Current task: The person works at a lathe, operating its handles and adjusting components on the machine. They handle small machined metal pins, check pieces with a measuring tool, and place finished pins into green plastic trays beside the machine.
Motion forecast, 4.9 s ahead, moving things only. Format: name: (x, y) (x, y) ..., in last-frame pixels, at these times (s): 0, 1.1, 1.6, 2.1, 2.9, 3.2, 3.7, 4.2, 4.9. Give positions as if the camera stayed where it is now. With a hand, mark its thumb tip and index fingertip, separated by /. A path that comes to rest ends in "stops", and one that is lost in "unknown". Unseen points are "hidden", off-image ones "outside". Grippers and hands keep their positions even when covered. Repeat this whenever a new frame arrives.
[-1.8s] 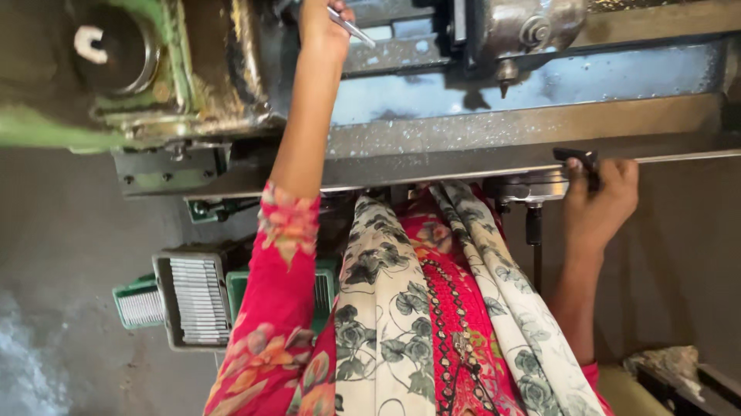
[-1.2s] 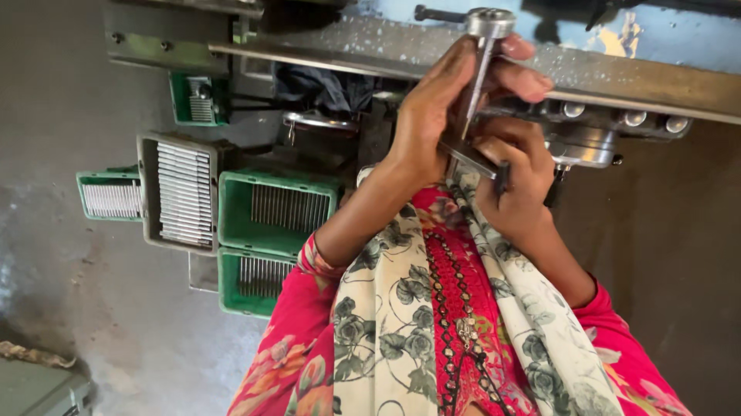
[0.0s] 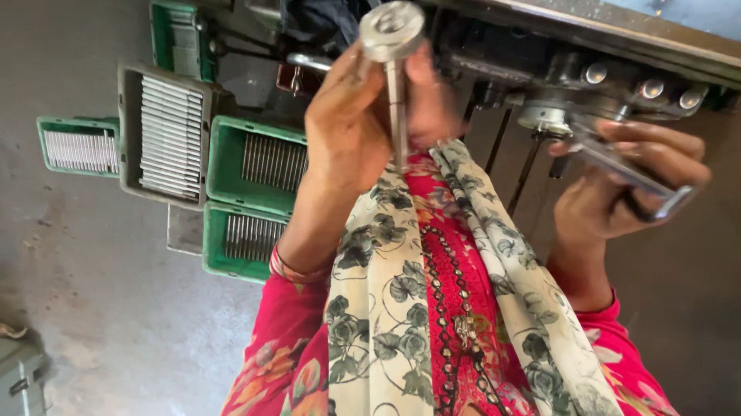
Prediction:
machined steel pin: (397, 102) (484, 124) (364, 124) (387, 125) (424, 127) (259, 109) (275, 160) (276, 156) (292, 148)
round lathe dog with clamping screw: (391, 30) (505, 86) hidden hidden (415, 83) (253, 74) (270, 150) (261, 136) (283, 131)
flat metal measuring gauge: (631, 176) (500, 176) (641, 152) (465, 184) (443, 188) (710, 35) outside outside outside
silver feed handwheel with black handle: (567, 116) (567, 116) (567, 116) (567, 116) (567, 116) (567, 116) (567, 116) (567, 116) (624, 92)
left hand: (376, 51)/(434, 67) (471, 113)/(492, 92) (323, 83)/(363, 95) unknown
right hand: (598, 148)/(609, 147) (476, 136)/(493, 129) (584, 137)/(594, 117) (448, 161)/(463, 162) (454, 177)/(472, 167) (702, 54)/(720, 42) outside outside/(678, 28) (624, 72)/(623, 94)

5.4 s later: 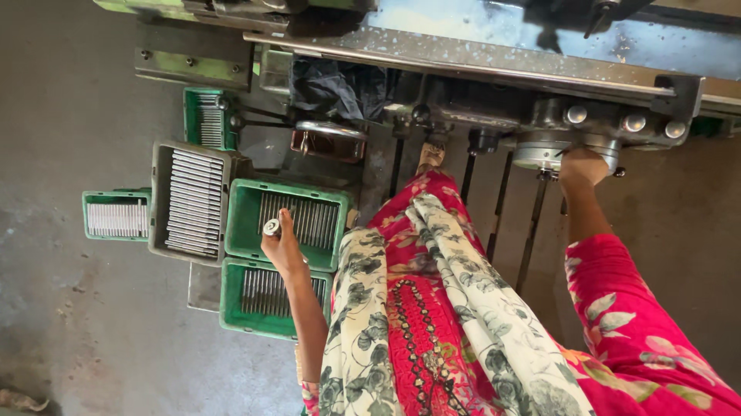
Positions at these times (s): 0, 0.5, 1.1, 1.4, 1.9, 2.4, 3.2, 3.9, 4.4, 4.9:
machined steel pin: (281, 238) (276, 231) (276, 230) (279, 231) (281, 230) (309, 191) (349, 199) (330, 214) (327, 212) (349, 220)
round lathe dog with clamping screw: (272, 228) (274, 228) (275, 227) (277, 227) (279, 227) (308, 188) (350, 195) (362, 223) (357, 211) (334, 203)
left hand: (282, 214)/(286, 212) (285, 213)/(289, 215) (287, 213)/(292, 220) (291, 213)/(295, 223) (292, 212)/(296, 223) (325, 177)/(321, 194) (368, 181)/(359, 198) (372, 209)/(356, 225) (361, 201)/(357, 210) (352, 192)/(356, 195)
right hand: (572, 141)/(575, 152) (568, 145)/(589, 139) (591, 172)/(576, 156) (589, 148)/(619, 130) (590, 154)/(621, 132) (495, 170)/(491, 155) (391, 173)/(384, 189) (384, 196)/(386, 210) (375, 207)/(383, 228) (352, 213)/(365, 205)

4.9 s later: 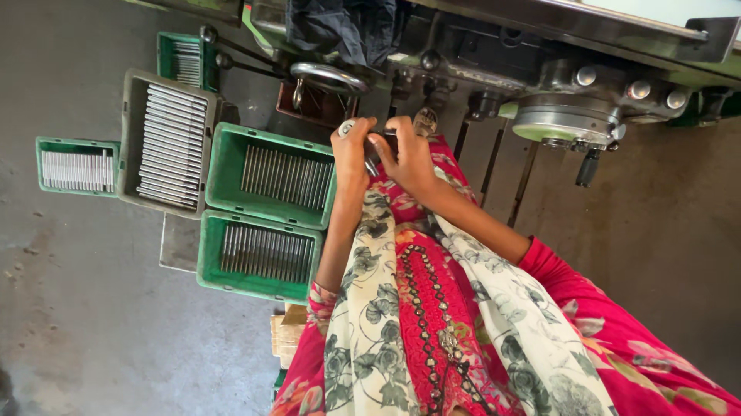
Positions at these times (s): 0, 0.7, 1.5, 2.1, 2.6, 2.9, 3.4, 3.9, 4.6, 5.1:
machined steel pin: (361, 153) (288, 152) (288, 168) hidden hidden hidden hidden hidden hidden hidden
round lathe dog with clamping screw: (348, 128) (495, 116) (491, 182) (485, 186) (476, 202) (473, 191) (469, 175) (466, 174) stops
left hand: (367, 120)/(371, 124) (295, 142)/(279, 123) (303, 174)/(277, 145) (304, 168)/(285, 159) (281, 161)/(273, 150) (290, 174)/(272, 156) (262, 217)/(229, 221) (314, 250)/(304, 222) (316, 246)/(319, 227) (315, 248)/(314, 231)
right hand: (372, 137)/(388, 127) (503, 123)/(512, 122) (493, 188)/(498, 183) (487, 190)/(492, 185) (478, 207)/(483, 201) (477, 195)/(482, 190) (472, 178)/(477, 174) (467, 177)/(475, 173) (461, 175)/(467, 171) (464, 174)/(470, 169)

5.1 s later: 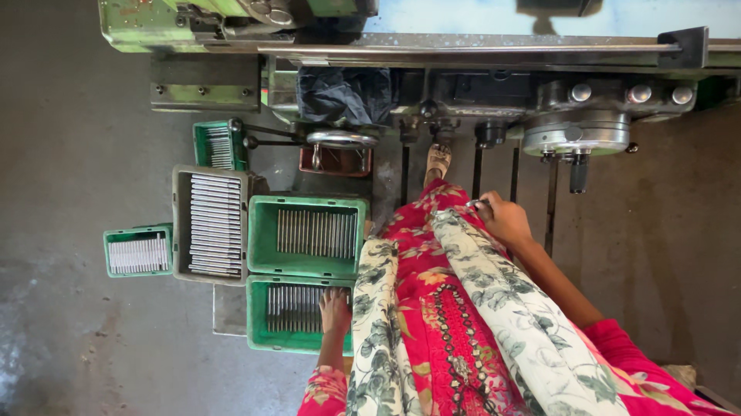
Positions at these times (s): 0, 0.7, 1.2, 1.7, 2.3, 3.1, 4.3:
round lathe dog with clamping screw: (476, 203) (446, 191) (422, 159) (432, 173) (423, 160) (444, 123) outside
machined steel pin: (338, 310) (311, 253) (417, 198) (427, 198) (418, 191) (427, 164) outside
left hand: (351, 297)/(347, 280) (300, 236)/(294, 223) (415, 162)/(421, 150) (435, 175)/(434, 165) (426, 160)/(425, 156) (456, 129)/(455, 119) outside
right hand: (479, 206)/(484, 201) (448, 191)/(451, 184) (441, 165)/(447, 160) (465, 171)/(457, 180) (474, 171)/(474, 184) (480, 141)/(479, 123) outside

